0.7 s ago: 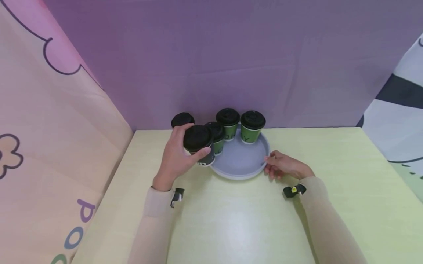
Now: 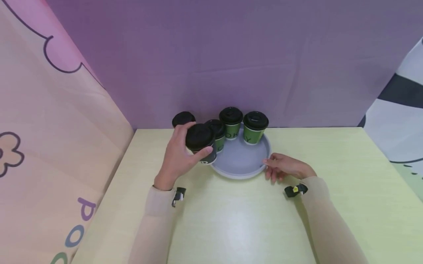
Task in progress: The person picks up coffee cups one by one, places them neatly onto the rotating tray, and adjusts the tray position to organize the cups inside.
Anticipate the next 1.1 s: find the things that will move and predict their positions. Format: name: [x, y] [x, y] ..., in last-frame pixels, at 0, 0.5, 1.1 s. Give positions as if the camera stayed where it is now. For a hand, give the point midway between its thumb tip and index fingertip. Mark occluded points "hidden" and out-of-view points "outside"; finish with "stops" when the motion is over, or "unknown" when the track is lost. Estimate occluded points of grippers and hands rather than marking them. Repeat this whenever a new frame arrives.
right hand: [266, 164] [270, 152] [270, 152]

